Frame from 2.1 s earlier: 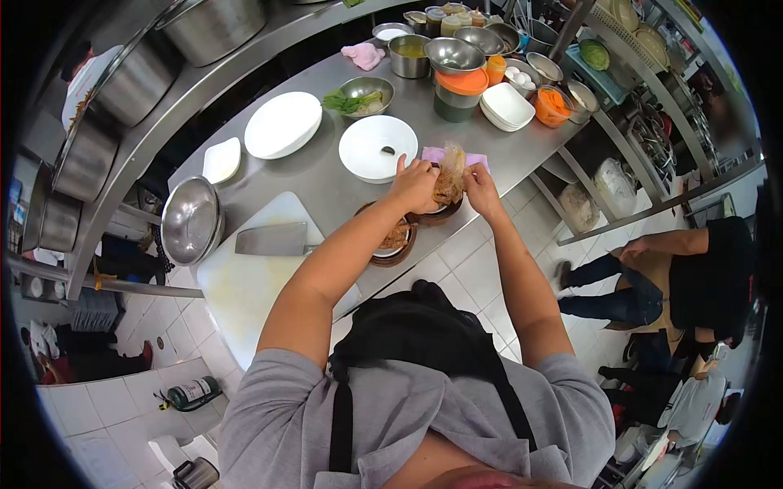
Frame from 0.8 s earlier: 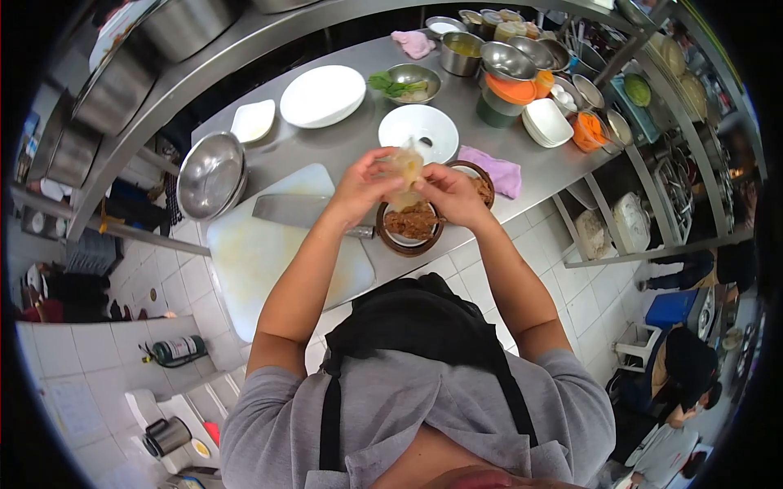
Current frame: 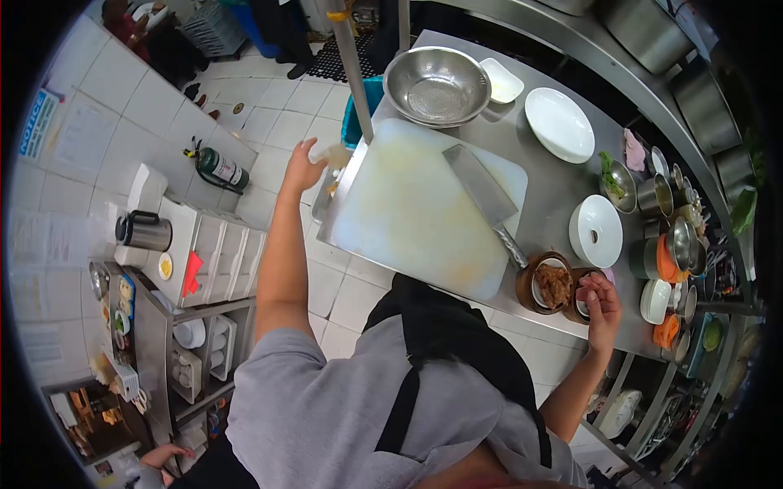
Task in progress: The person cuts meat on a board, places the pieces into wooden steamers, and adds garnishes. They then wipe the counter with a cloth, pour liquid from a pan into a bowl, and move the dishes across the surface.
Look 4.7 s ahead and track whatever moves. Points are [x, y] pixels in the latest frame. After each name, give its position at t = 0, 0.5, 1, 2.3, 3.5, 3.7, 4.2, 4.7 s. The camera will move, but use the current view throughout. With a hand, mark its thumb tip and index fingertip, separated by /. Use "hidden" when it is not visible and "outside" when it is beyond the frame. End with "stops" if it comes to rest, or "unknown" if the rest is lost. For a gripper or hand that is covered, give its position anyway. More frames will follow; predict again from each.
purple cloth: [608, 276] [608, 276] [614, 293] [635, 345] [637, 363] [634, 356] [528, 301] [412, 323]
left hand: [322, 158]/[312, 136] [357, 159]/[357, 144] [483, 264]/[487, 246] [614, 369]/[634, 350] [640, 367]/[641, 357] [637, 360]/[635, 348] [549, 310]/[551, 280] [423, 328]/[416, 302]
right hand: [590, 292]/[593, 275] [631, 339]/[642, 329] [604, 313]/[614, 300] [645, 355]/[645, 344] [626, 396]/[648, 369] [613, 403]/[637, 367] [639, 336]/[645, 330] [659, 315]/[653, 318]

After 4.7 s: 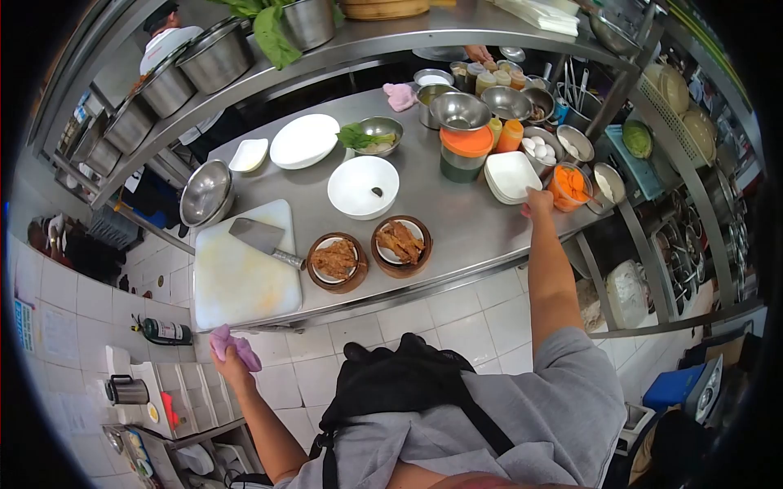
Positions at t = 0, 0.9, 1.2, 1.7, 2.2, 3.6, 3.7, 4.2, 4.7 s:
purple cloth: [235, 348] [236, 274] stops
square white dish: [513, 176] [492, 202] [437, 194] [410, 169] [401, 154] [402, 147] stops
round white bowl: [363, 187] [363, 187] [364, 187] [343, 178] [346, 163] stops
left hand: [233, 346]/[220, 331] [314, 194]/[309, 190] [334, 194]/[335, 195] [317, 191]/[319, 189] [325, 182]/[326, 184] [238, 290]/[222, 282] [242, 289]/[224, 280] [254, 295]/[223, 278] [268, 305]/[230, 278]
right hand: [529, 184]/[529, 194] [513, 213]/[512, 213] [460, 201]/[462, 202] [426, 180]/[430, 180] [416, 161]/[420, 163] [413, 196]/[419, 169] [425, 205]/[433, 179] [448, 227]/[457, 205] [432, 201]/[433, 173]

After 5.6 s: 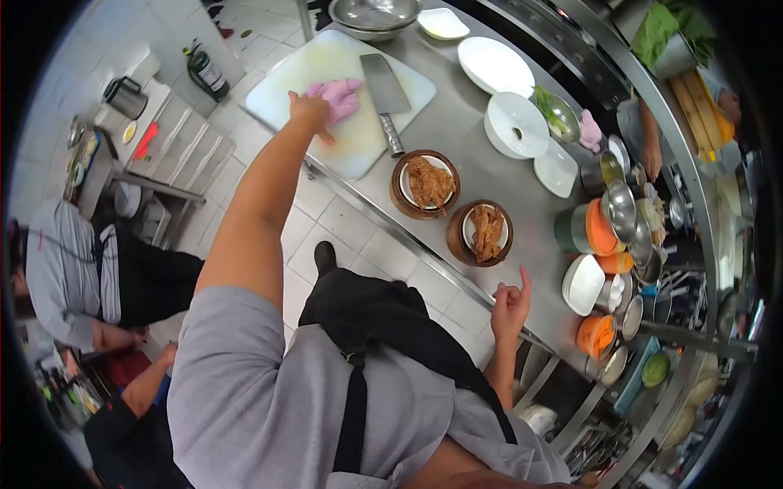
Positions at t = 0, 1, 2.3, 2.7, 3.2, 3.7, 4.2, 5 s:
steel bowl with paper towel and chili strips: hidden hidden [415, 182] [432, 224] [422, 234] [411, 221] [422, 224] [413, 223]
left hand: [326, 149]/[321, 111] [311, 70]/[315, 47] [362, 170]/[378, 173] [385, 205]/[397, 210] [378, 228]/[385, 224] [367, 225]/[371, 215] [374, 214]/[386, 217] [364, 218]/[374, 216]
right hand: [501, 285]/[522, 267] [442, 250]/[462, 235] [424, 186]/[430, 172] [430, 216]/[434, 205] [434, 236]/[438, 230] [507, 236]/[515, 227] [420, 221]/[423, 208] [410, 225]/[411, 211]

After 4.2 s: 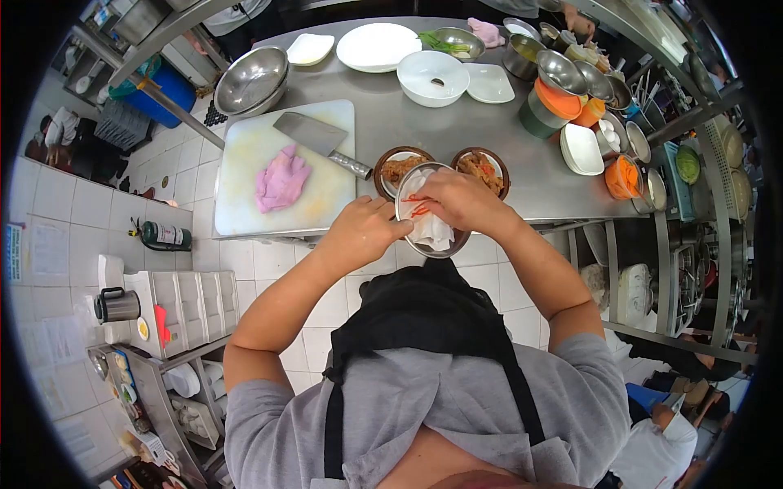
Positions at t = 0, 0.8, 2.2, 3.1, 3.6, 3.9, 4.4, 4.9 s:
steel bowl with paper towel and chili strips: [432, 210] [425, 214] [404, 214] [353, 216] [221, 105] hidden outside outside
steel pot of minced garlic: hidden hidden hidden hidden [137, 14] [137, 14] [218, 38] [359, 113]
left hand: [392, 232]/[402, 228] [387, 242]/[393, 234] [378, 246]/[376, 236] [329, 261]/[332, 251] [201, 180]/[191, 159] unknown
right hand: [428, 210]/[422, 198] [423, 217]/[416, 207] [415, 184]/[412, 180] [383, 194]/[389, 190] [433, 175]/[422, 166] [478, 189]/[469, 178] [497, 195]/[491, 185] [471, 149]/[473, 127]

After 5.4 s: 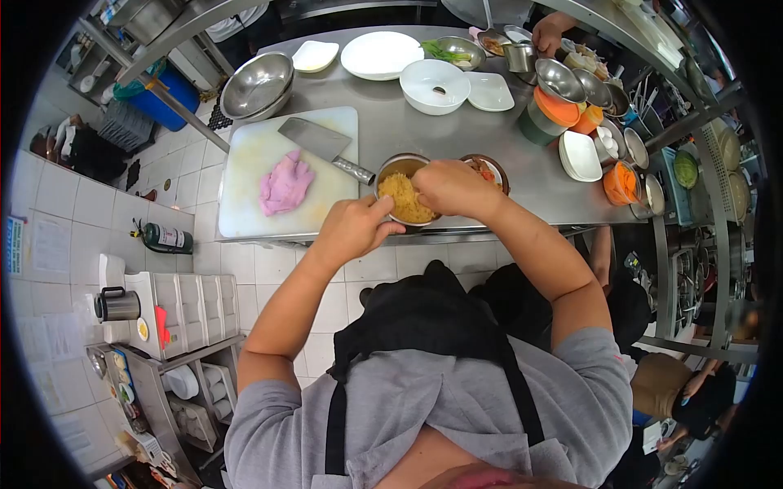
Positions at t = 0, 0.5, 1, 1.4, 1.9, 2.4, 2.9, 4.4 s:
wooden steamer with meat: [407, 181] [407, 181] [407, 181] [407, 181] [407, 181] [407, 181] [407, 181] [460, 142]
wooden steamer with meat: [486, 176] [486, 176] [486, 176] [486, 176] [486, 176] [486, 176] [484, 180] [498, 114]
steel pot of minced garlic: [407, 192] [358, 235] [383, 226] [403, 219] [342, 118] outside outside outside
left hand: [401, 231]/[384, 210] [359, 267]/[337, 257] unknown
right hand: [428, 193]/[432, 193] [413, 174]/[411, 172] [480, 167]/[478, 163] [491, 167]/[487, 161] [501, 185]/[500, 167] [519, 202]/[518, 192] [503, 201]/[503, 197] [508, 125]/[512, 134]

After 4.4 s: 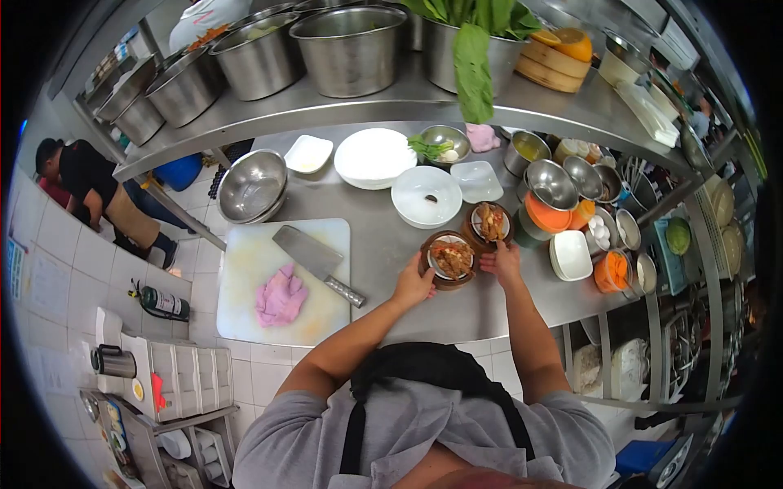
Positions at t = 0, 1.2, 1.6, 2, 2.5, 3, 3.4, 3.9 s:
paper order ticket: hidden hidden hidden hidden hidden [686, 58] [686, 58] [702, 74]
left hand: [433, 270]/[419, 252] [326, 167]/[328, 173] [374, 234]/[373, 232] [412, 297]/[411, 296] [438, 265]/[436, 261] [497, 262]/[499, 256] [683, 80]/[700, 77] [693, 61]/[687, 48]
right hand: [498, 238]/[502, 243] [522, 331]/[521, 328] [539, 323]/[545, 318] [569, 304]/[580, 299] [524, 303]/[541, 294] [527, 305]/[543, 298] stops

